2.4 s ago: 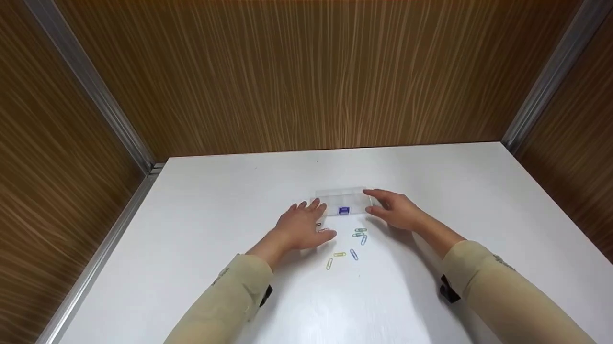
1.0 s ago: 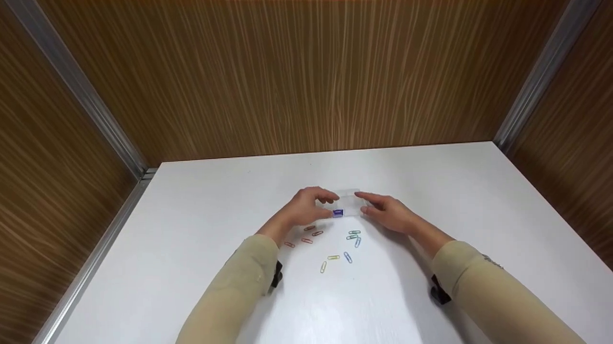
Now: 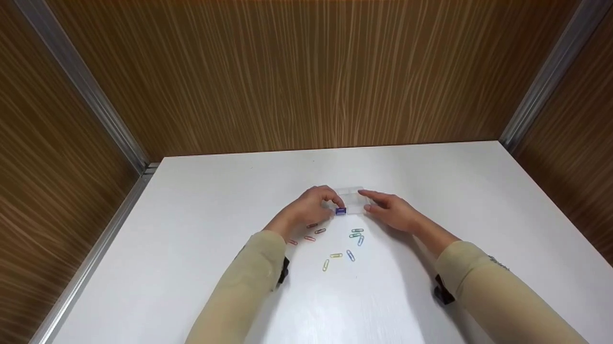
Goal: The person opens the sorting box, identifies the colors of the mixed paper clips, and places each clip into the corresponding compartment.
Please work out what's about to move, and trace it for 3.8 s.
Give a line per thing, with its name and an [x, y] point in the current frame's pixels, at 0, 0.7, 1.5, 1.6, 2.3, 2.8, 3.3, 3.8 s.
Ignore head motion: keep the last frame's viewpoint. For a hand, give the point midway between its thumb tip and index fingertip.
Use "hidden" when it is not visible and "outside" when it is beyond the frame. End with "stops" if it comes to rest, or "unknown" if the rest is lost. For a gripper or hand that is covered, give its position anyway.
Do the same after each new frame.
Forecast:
left hand: [342, 208] [342, 208] [343, 205] [342, 204] [328, 197] [328, 194] [324, 186] [322, 181]

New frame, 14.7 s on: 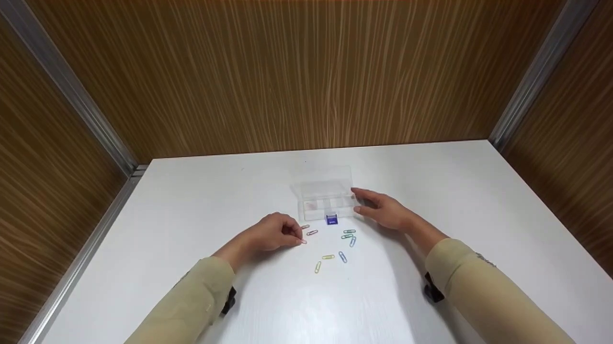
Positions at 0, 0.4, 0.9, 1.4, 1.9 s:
pink paper clip: [303, 241] [302, 241] [302, 242] [300, 236] [300, 206]
left hand: [307, 239] [306, 240] [305, 239] [303, 235] [303, 205]

